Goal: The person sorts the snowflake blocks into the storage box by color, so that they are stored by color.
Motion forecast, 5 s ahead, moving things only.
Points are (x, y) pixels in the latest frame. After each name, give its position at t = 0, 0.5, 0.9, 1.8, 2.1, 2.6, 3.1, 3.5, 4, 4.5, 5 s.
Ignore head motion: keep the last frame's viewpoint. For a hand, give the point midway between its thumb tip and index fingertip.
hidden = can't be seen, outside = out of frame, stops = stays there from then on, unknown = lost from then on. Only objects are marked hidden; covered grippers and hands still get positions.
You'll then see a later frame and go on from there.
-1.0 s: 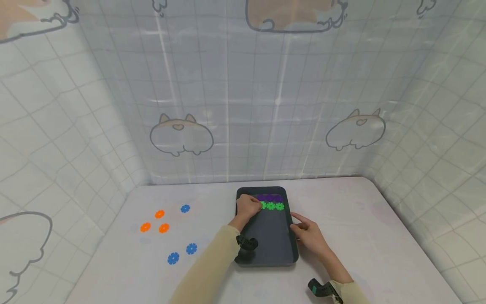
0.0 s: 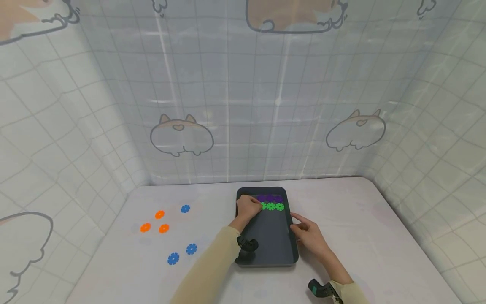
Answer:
blue snowflake block: (173, 258) (173, 258) (173, 258) (173, 258) (173, 258) (174, 257) (172, 260) (172, 259) (191, 246) (219, 232) (245, 225)
left hand: (253, 208) (254, 205) (241, 202) (179, 239) (167, 254) (167, 261) (167, 264) (166, 263) (182, 247) (211, 233) (237, 225)

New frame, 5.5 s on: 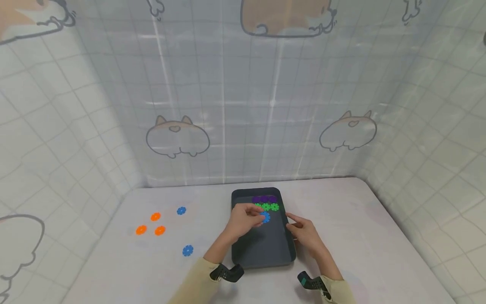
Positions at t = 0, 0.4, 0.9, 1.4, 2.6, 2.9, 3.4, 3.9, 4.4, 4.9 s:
blue snowflake block: (265, 217) (277, 209) (279, 205) (277, 209) (278, 216) stops
left hand: (258, 217) (271, 209) (273, 205) (271, 209) (271, 215) stops

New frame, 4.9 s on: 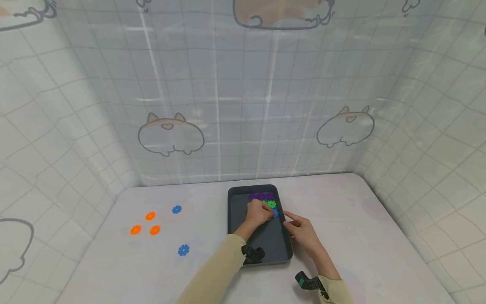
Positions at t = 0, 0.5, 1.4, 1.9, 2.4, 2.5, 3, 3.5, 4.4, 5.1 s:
blue snowflake block: (184, 250) (184, 250) (184, 250) (184, 250) (184, 250) (184, 250) (184, 249) (184, 250) (212, 234) (241, 218)
left hand: (268, 215) (268, 215) (231, 218) (181, 234) (174, 245) (175, 247) (177, 251) (178, 254) (206, 234) (234, 215)

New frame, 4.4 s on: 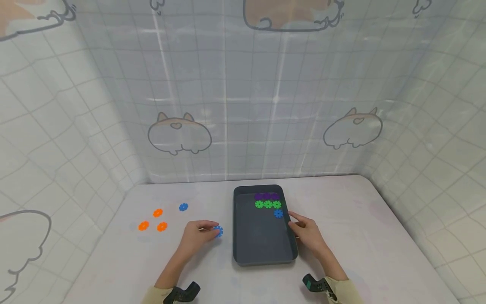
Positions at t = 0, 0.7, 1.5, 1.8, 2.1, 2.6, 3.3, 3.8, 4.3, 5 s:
blue snowflake block: (218, 231) (246, 216) (269, 209) (271, 210) stops
left hand: (212, 231) (239, 214) (262, 207) (264, 209) (263, 210) stops

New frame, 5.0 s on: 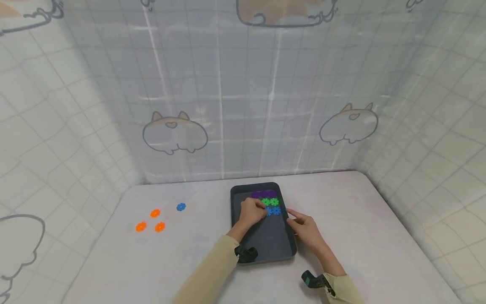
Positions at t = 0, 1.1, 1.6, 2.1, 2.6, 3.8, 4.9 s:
blue snowflake block: (181, 207) (181, 207) (181, 207) (181, 207) (181, 206) (200, 209) (242, 205)
left hand: (260, 211) (241, 198) (191, 197) (172, 204) (172, 207) (191, 208) (233, 204)

